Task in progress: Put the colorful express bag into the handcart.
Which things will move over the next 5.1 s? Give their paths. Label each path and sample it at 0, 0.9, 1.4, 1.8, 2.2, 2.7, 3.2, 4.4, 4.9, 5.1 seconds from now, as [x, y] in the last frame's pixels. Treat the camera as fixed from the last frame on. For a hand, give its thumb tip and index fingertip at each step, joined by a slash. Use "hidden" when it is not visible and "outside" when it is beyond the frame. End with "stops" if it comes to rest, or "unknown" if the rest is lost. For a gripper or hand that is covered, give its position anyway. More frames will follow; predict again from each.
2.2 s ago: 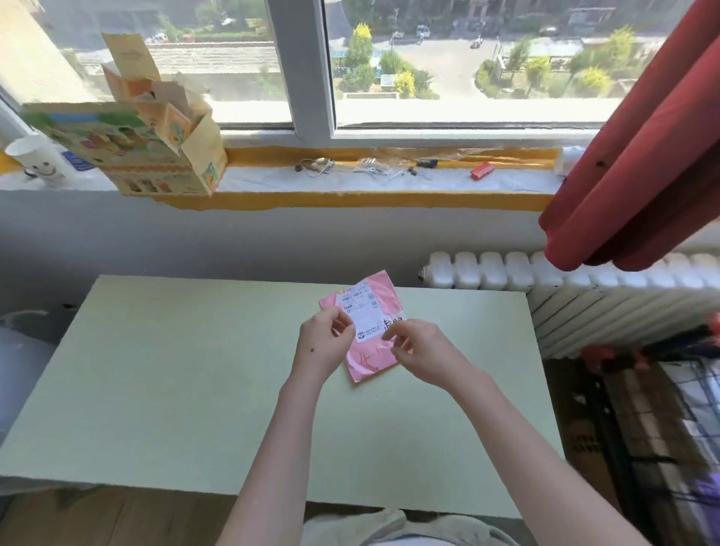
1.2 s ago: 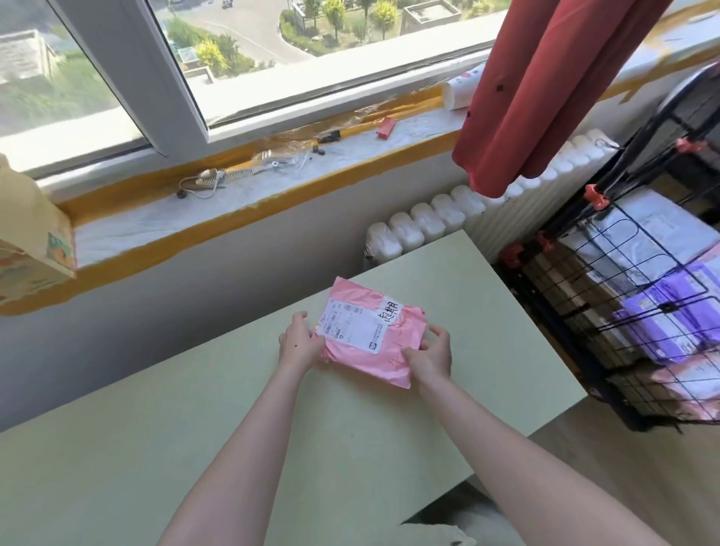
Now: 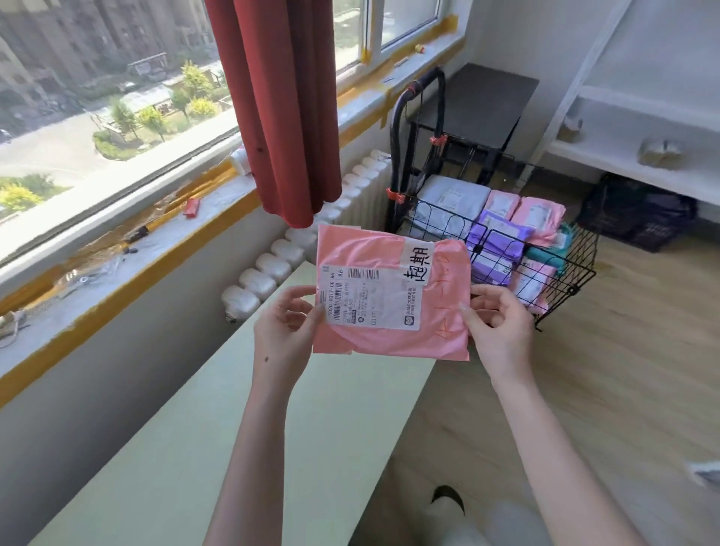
pink express bag with white label: [391, 294] [603, 266] [595, 231] [585, 183] [577, 188] [563, 221] [550, 251] stops
left hand: [322, 302]/[322, 293] [548, 240]/[553, 243] [575, 195]/[577, 197] [567, 154]/[566, 146] [542, 187]/[529, 184] [533, 225]/[530, 228] [531, 252]/[528, 256] [523, 248]/[526, 248] [543, 185]/[546, 188] [548, 159]/[551, 163]
right hand: [460, 304]/[470, 293] [624, 307]/[635, 293] [609, 249]/[613, 247] [603, 199]/[610, 199] [598, 199]/[604, 200] [583, 223]/[587, 225] [571, 255]/[566, 258] [558, 260]/[556, 260] [571, 192]/[561, 193] [573, 169]/[564, 169]

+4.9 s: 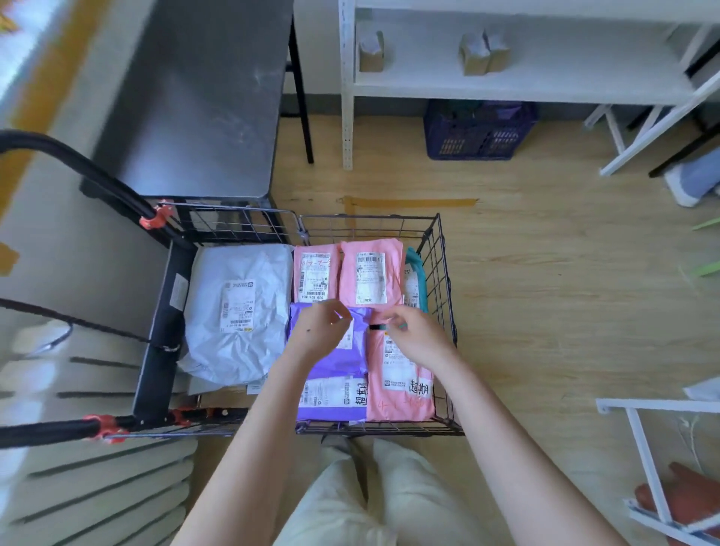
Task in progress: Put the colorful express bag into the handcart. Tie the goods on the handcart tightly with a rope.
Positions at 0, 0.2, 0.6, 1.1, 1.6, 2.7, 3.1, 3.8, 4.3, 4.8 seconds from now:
dark elastic rope with hooks: [73, 321] [73, 321] [73, 321] [73, 321] [73, 321] [73, 321] outside outside hidden [79, 155]
left hand: [343, 320]/[350, 322] [325, 301]/[333, 305] [283, 319]/[294, 322] [159, 480]/[179, 476] outside outside outside outside outside [90, 274]/[99, 342]
right hand: [391, 322]/[378, 318] [374, 307]/[361, 301] [335, 315]/[318, 311] [236, 409]/[205, 418] outside outside outside unknown

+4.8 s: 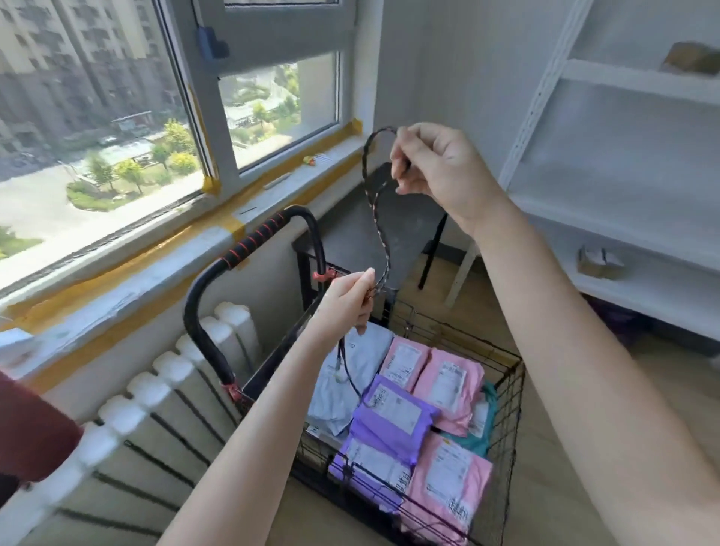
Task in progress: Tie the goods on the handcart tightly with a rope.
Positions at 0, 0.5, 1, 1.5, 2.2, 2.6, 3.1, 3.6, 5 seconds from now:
dark elastic rope with hooks: [380, 231] [503, 332] [573, 353] [541, 274] [460, 298] [479, 310] [468, 307] [414, 292] [411, 336]
left hand: [371, 272]/[363, 297] [504, 271]/[512, 311] [586, 323]/[602, 341] [501, 312]/[523, 308] [396, 267]/[393, 274] [454, 249]/[453, 252] [450, 245]/[454, 259] [425, 274]/[422, 280] [418, 306]/[422, 310]
right hand: [399, 135]/[394, 163] [541, 301]/[533, 322] [625, 332]/[618, 349] [603, 248]/[602, 264] [512, 264]/[515, 268] [467, 257]/[465, 260] [453, 249]/[449, 255] [434, 282]/[433, 289] [413, 346]/[415, 347]

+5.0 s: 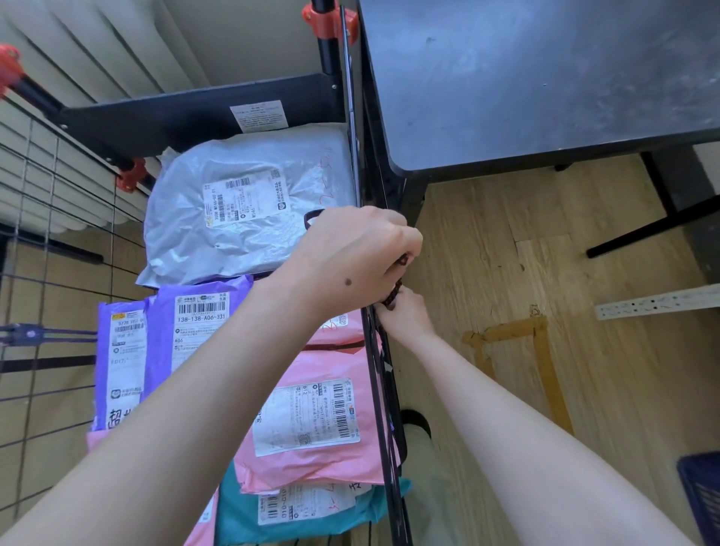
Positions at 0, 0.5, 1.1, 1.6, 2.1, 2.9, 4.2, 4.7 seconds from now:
dark elastic rope with hooks: [391, 287] [375, 269] [351, 221] [230, 291] [157, 307] outside outside [54, 372]
left hand: [386, 248]/[389, 263] [363, 252]/[366, 255] [346, 219]/[366, 193] [246, 249]/[242, 286] [107, 254]/[87, 300] outside outside/[13, 377] [45, 390]/[43, 349]
right hand: [382, 303]/[382, 308] [381, 298]/[385, 305] [350, 206]/[354, 232] [242, 266]/[259, 280] [100, 266]/[127, 294] outside outside [70, 362]/[60, 374]

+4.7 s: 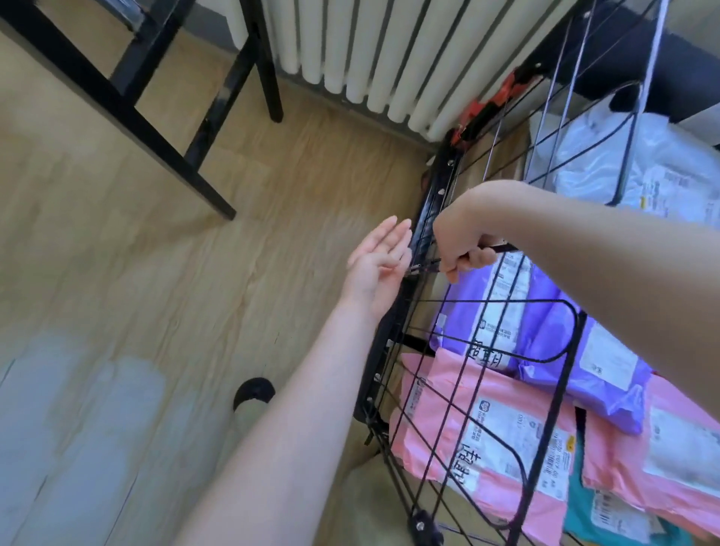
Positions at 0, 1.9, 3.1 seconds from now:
left hand: [396, 274]/[401, 229] [424, 269]/[428, 274] [422, 274]/[425, 276]
right hand: [449, 265]/[462, 278] [434, 258]/[438, 256] [432, 280]/[445, 271]

